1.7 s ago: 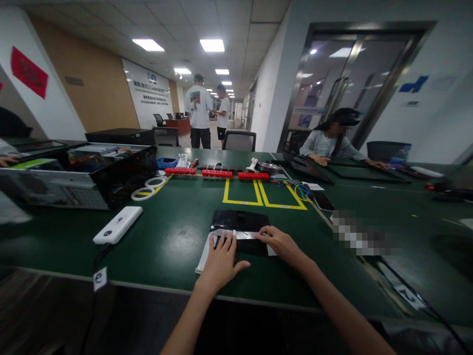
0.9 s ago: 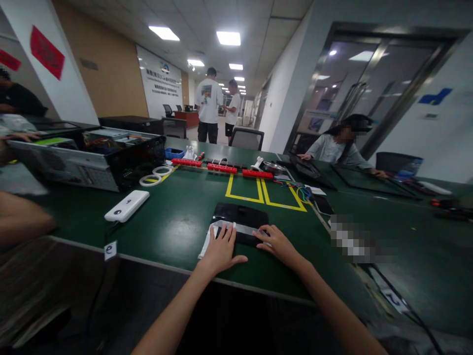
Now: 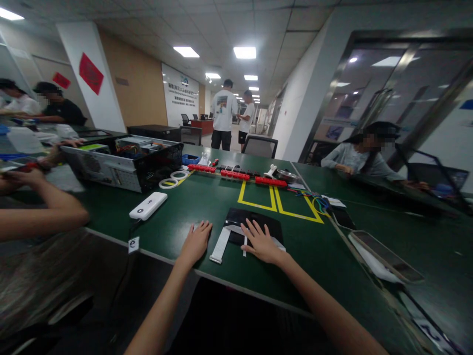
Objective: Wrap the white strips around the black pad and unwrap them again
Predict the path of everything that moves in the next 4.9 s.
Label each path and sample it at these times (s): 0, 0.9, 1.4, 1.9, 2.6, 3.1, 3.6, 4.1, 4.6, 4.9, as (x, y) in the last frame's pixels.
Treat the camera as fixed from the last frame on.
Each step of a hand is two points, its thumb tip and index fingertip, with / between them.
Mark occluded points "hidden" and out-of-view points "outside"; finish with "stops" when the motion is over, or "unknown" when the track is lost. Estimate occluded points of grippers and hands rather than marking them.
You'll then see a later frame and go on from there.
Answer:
black rectangular pad: (254, 229) (317, 248) (320, 250) (320, 250) (313, 247) (281, 244) (251, 230) stops
white ribbon cable strip: (244, 232) (312, 250) (315, 252) (327, 242) (347, 228) stops
left hand: (206, 233)/(214, 225) (206, 233)/(212, 225) (206, 232)/(212, 225) (208, 233)/(212, 225) (208, 232)/(212, 225) (209, 232)/(213, 225) (220, 244)/(220, 229) (218, 244)/(221, 234) (219, 242)/(221, 233) (219, 240)/(220, 231)
right hand: (239, 245)/(239, 224) (321, 255)/(309, 242) (343, 270)/(329, 253) unknown

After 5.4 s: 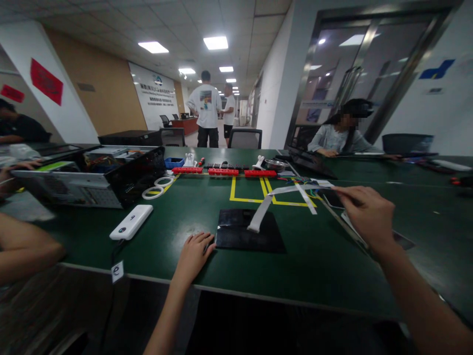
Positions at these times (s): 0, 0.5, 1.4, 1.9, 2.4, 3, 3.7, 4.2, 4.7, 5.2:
black rectangular pad: (249, 230) (249, 230) (249, 230) (249, 230) (249, 230) (249, 229) (298, 227) (318, 232) (324, 233) (318, 232)
white ribbon cable strip: (298, 187) (241, 233) (244, 232) (242, 231) (244, 232) (243, 234) (291, 231) (314, 234) (328, 211) (334, 208)
left hand: (214, 245)/(215, 237) (210, 241)/(214, 234) (259, 261)/(246, 234) (258, 263)/(244, 234) (257, 260)/(245, 235) (200, 244)/(201, 235) (201, 247)/(202, 238) stops
right hand: (338, 193)/(331, 189) (273, 234)/(259, 228) (271, 236)/(258, 232) (271, 258)/(263, 237) (270, 254)/(263, 237) (238, 244)/(232, 227) (291, 245)/(282, 227) (334, 244)/(313, 231) (346, 218)/(342, 215) (316, 229)/(315, 221)

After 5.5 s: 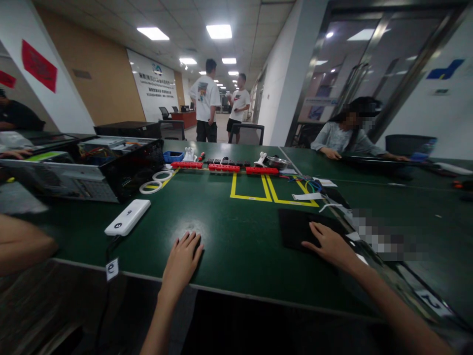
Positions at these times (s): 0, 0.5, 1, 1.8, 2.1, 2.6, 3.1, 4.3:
black rectangular pad: (314, 234) (256, 232) (251, 231) stops
white ribbon cable strip: (340, 209) (340, 209) (340, 209) (317, 190) (268, 223) (244, 233) stops
left hand: (201, 246)/(201, 236) (201, 247)/(201, 236) (224, 251)/(226, 237) (224, 251)/(227, 237) (216, 245)/(224, 235) (243, 259)/(245, 236) (248, 263)/(248, 238) (240, 250)/(244, 235)
right hand: (302, 241)/(307, 225) (244, 247)/(249, 223) (273, 221)/(270, 208) (341, 197)/(331, 195) (285, 220)/(276, 221) (259, 238)/(248, 233) (258, 242)/(248, 237) (262, 250)/(252, 235)

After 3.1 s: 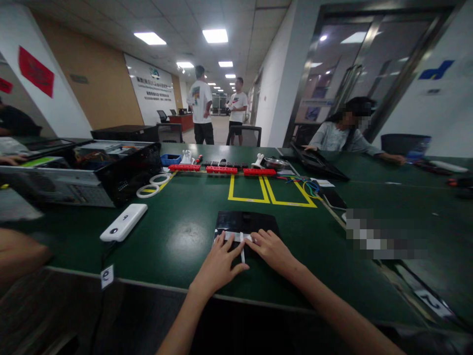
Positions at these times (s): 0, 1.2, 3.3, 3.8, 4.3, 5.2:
black rectangular pad: (248, 233) (248, 233) (248, 233) (248, 233) (312, 234) (254, 233)
white ribbon cable strip: (242, 237) (243, 238) (321, 239) (360, 221) (365, 226) (365, 226)
left hand: (246, 267)/(246, 242) (238, 254)/(241, 238) (204, 249)/(211, 241) (204, 250)/(211, 241) (204, 250)/(211, 241) (212, 254)/(215, 242)
right hand: (255, 245)/(246, 241) (260, 253)/(249, 238) (346, 244)/(333, 242) (380, 224)/(386, 224) (306, 239)/(304, 227) (235, 246)/(244, 224)

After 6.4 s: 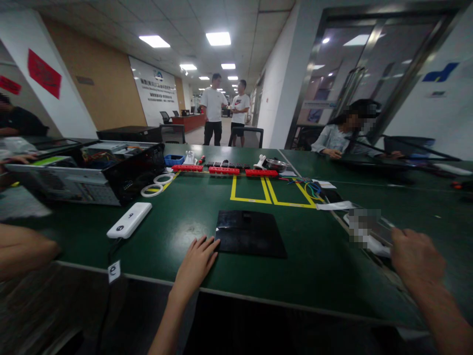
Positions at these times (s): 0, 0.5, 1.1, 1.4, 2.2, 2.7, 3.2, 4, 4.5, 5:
black rectangular pad: (250, 233) (250, 233) (250, 233) (250, 233) (250, 233) (250, 233) (249, 232) (303, 229) (322, 233) (322, 233)
white ribbon cable strip: (370, 225) (281, 211) (245, 235) (246, 235) (244, 234) (245, 234) (244, 236) (298, 230) (319, 232) (350, 227)
left hand: (216, 253)/(220, 241) (211, 247)/(218, 239) (244, 257)/(245, 238) (252, 262)/(249, 240) (255, 271)/(247, 239) (255, 267)/(247, 240) (207, 240)/(210, 231) (204, 243)/(208, 236) stops
right hand: (398, 236)/(388, 239) (322, 229)/(306, 219) (284, 244)/(264, 242) (285, 243)/(266, 240) (281, 249)/(266, 242) (277, 252)/(266, 243) (255, 242)/(247, 234) (292, 245)/(281, 227) (331, 235)/(322, 226) unknown

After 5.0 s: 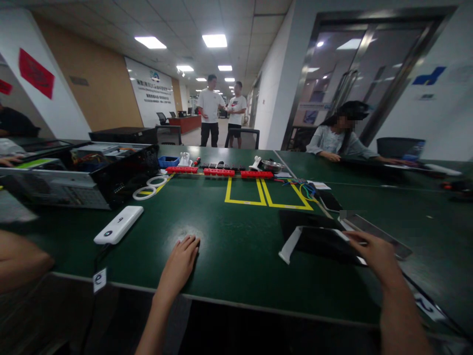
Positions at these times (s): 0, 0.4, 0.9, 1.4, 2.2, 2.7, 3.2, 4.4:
black rectangular pad: (316, 235) (316, 235) (316, 234) (301, 231) (243, 235) (240, 239) stops
white ribbon cable strip: (342, 230) (366, 225) (375, 230) (375, 230) (375, 230) (375, 230) (374, 232) (236, 246)
left hand: (197, 248)/(201, 240) (197, 248)/(201, 240) (198, 249)/(201, 240) (197, 250)/(200, 240) (202, 254)/(207, 242) (205, 261)/(213, 249) (205, 260)/(213, 248) (200, 254)/(209, 244)

